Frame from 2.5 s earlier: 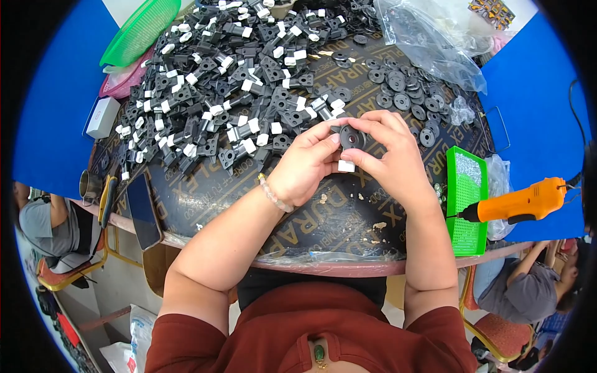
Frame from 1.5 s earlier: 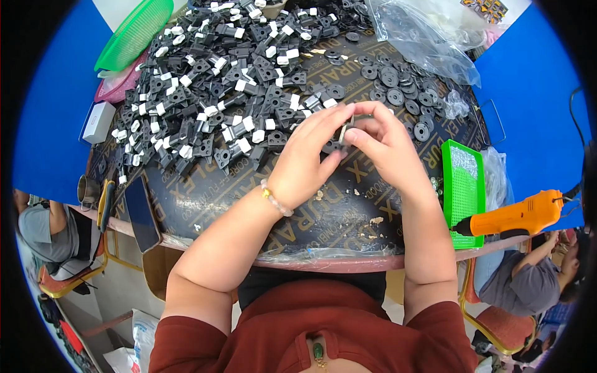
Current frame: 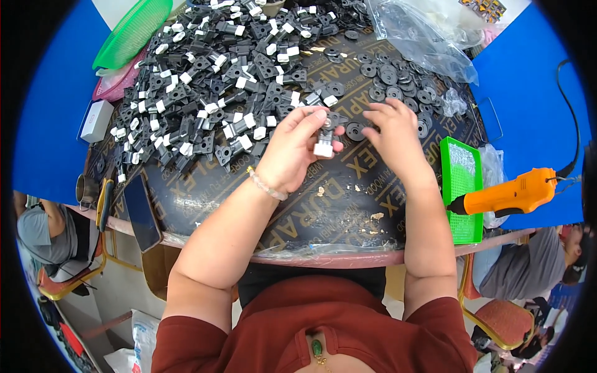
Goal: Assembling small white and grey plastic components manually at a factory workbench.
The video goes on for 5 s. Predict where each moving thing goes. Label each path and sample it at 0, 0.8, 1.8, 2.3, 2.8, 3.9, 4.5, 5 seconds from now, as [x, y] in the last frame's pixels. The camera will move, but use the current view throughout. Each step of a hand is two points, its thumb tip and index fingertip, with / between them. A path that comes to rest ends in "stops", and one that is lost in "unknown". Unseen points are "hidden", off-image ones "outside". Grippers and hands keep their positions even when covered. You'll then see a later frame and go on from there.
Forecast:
grey bracket with white tip: [326, 135] [332, 148] [336, 149] [348, 137] [359, 126] stops
grey plastic disc: hidden [337, 136] [346, 136] [346, 118] [362, 115] stops
grey plastic disc: [355, 131] [355, 131] [355, 131] [355, 131] [355, 131] hidden hidden [332, 142]
grey bracket with white tip: hidden hidden hidden hidden [316, 131] [346, 152] [348, 153] [301, 111]
left hand: [320, 115]/[330, 111] [326, 128]/[340, 122] [332, 130]/[328, 112] [317, 135]/[314, 121] [316, 141]/[316, 120] [338, 145]/[349, 132] [343, 139]/[358, 134] [301, 104]/[304, 91]
right hand: [369, 129]/[367, 112] [348, 150]/[341, 116] [347, 149]/[344, 120] [348, 131]/[342, 108] [412, 161]/[412, 151] [411, 190]/[413, 187] [360, 132]/[360, 128] [336, 154]/[335, 143]

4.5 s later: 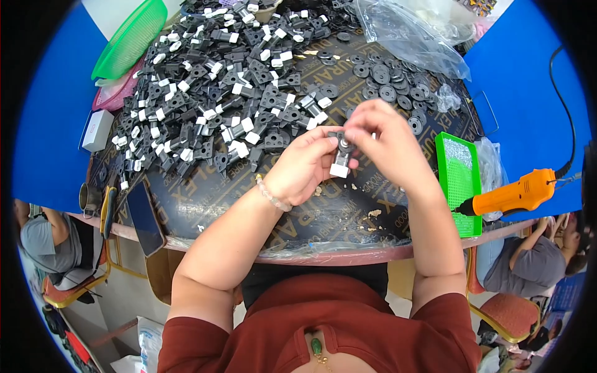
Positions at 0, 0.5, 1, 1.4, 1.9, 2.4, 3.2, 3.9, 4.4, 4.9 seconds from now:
grey plastic disc: hidden [325, 141] [329, 125] [331, 137] [355, 148] stops
grey bracket with white tip: [341, 151] [294, 113] [321, 139] [324, 148] [352, 160] stops
grey bracket with white tip: hidden hidden hidden hidden [313, 108] [305, 115] [318, 124] [328, 124] [320, 119] [340, 144]
left hand: [336, 138]/[351, 132] [294, 106]/[297, 94] [310, 118]/[331, 114] [319, 120]/[339, 121] [320, 120]/[309, 98] [287, 104]/[292, 91] [331, 126]/[321, 105] [331, 132]/[325, 107] [324, 126]/[315, 103] [344, 149]/[344, 124]
right hand: [352, 130]/[352, 126] [331, 153]/[330, 143] [343, 142]/[335, 111] [345, 149]/[333, 124] [360, 157]/[351, 133] [332, 88]/[310, 74] [408, 184]/[408, 180] [349, 117]/[350, 117] [345, 170]/[345, 166] [351, 135]/[351, 132]

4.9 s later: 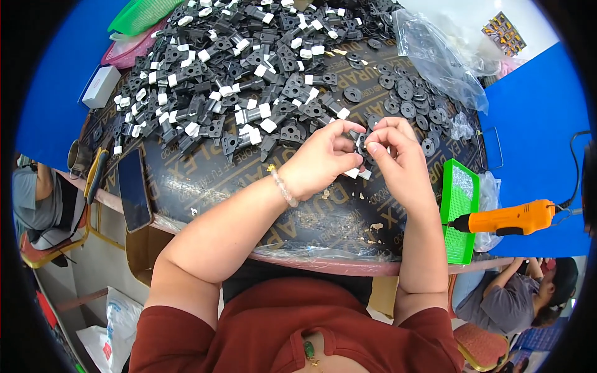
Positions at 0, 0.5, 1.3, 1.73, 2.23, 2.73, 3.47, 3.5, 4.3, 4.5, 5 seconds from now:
grey bracket with white tip: [358, 151] [340, 131] [347, 142] [377, 94] [370, 97] [364, 101] stops
grey plastic disc: [353, 94] [353, 93] [353, 126] [387, 85] [378, 89] [370, 92] stops
grey bracket with white tip: hidden hidden hidden hidden [326, 114] [340, 119] [344, 128] [348, 133] [344, 143] [344, 142] [348, 156]
grey plastic disc: hidden hidden hidden hidden hidden hidden hidden hidden [434, 130] [427, 131] [356, 142]
left hand: [362, 157]/[365, 132] [347, 127]/[347, 116] [339, 120]/[348, 111] [322, 100]/[322, 85] [304, 93]/[303, 74] [342, 134]/[335, 89] [343, 139]/[343, 110] [346, 145]/[348, 116] [349, 137]/[353, 130] [345, 135]/[353, 128] [339, 132]/[355, 128]
right hand: [373, 145]/[373, 142] [355, 98]/[358, 83] [346, 140]/[362, 111] [371, 84]/[384, 74] [340, 120]/[337, 101] [367, 121]/[364, 112] [373, 144]/[375, 141] [374, 143]/[376, 139] [426, 148]/[428, 134] [420, 134]/[426, 118] [350, 156]/[361, 127]

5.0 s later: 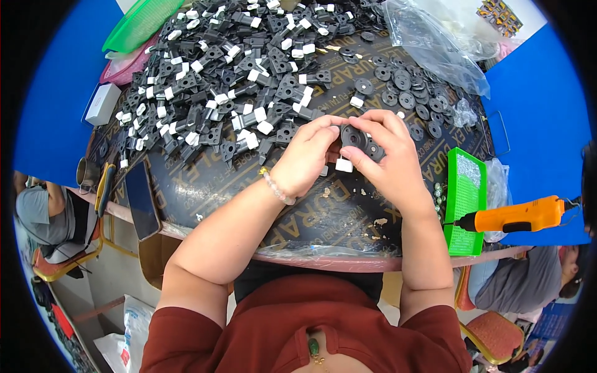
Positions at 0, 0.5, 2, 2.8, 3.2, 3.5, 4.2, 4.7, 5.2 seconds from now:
grey bracket with white tip: [344, 153] [346, 150] hidden [337, 118] stops
grey plastic disc: [353, 138] [354, 134] hidden [343, 104] stops
grey bracket with white tip: hidden hidden [336, 139] [363, 215] stops
grey bracket with white tip: [317, 77] [317, 77] [325, 69] [326, 129] [354, 134] [352, 136] [354, 136] [348, 138] [336, 137]
left hand: [335, 130]/[351, 125] [337, 126]/[352, 122] [342, 149]/[337, 130] [335, 120]/[329, 95] [356, 150]/[351, 113] [354, 150]/[348, 116] [355, 152]/[348, 117] [350, 141]/[349, 122] [341, 133]/[344, 121]
right hand: [346, 154]/[355, 123] [348, 149]/[358, 120] [333, 77]/[337, 61] [415, 195]/[415, 190] [411, 172]/[412, 170] [386, 139]/[384, 135] [369, 141]/[371, 137] [409, 118]/[405, 109] [418, 141]/[420, 128]

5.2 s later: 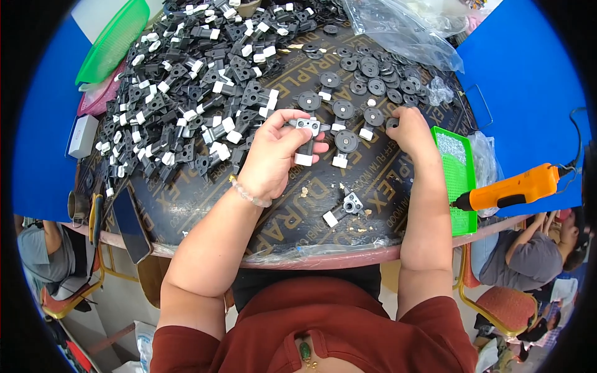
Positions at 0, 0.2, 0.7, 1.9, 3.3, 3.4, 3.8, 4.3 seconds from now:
grey bracket with white tip: [306, 135] [309, 134] [316, 141] [306, 83] [300, 86] stops
grey plastic disc: [393, 123] [402, 103] [318, 123] [305, 73] stops
grey bracket with white tip: hidden hidden hidden hidden [180, 74] [174, 78] [208, 77] [261, 93]
left hand: [308, 131]/[310, 118] [309, 129]/[311, 117] [303, 125]/[313, 115] [221, 95]/[208, 74] [174, 89]/[163, 70] [172, 92]/[160, 72] [191, 90]/[174, 70] [262, 103]/[243, 71]
right hand: [394, 126]/[395, 112] [395, 108]/[398, 103] [326, 140]/[327, 127] [305, 83]/[300, 64] [211, 146]/[204, 129] [232, 114]/[229, 95] [238, 121]/[233, 108] [416, 164]/[417, 161]

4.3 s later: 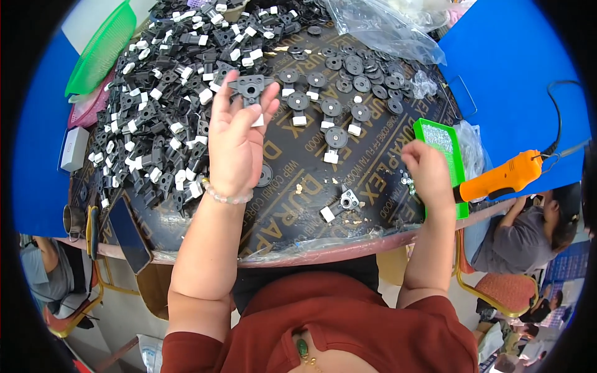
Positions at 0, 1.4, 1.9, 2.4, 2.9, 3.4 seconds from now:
grey bracket with white tip: [252, 95] [302, 126] [301, 130] [296, 128] [300, 128] [303, 136]
grey plastic disc: hidden hidden hidden [381, 91] [374, 82] [305, 119]
left hand: [254, 105]/[233, 75] [312, 138]/[301, 108] [304, 127]/[304, 113] [291, 121]/[296, 113] [288, 117]/[298, 109] [290, 116]/[303, 109]
right hand: [404, 155]/[404, 153] [316, 116]/[319, 117] [368, 92]/[364, 86] [384, 99]/[381, 89] [373, 89]/[372, 84] [324, 129]/[319, 120]

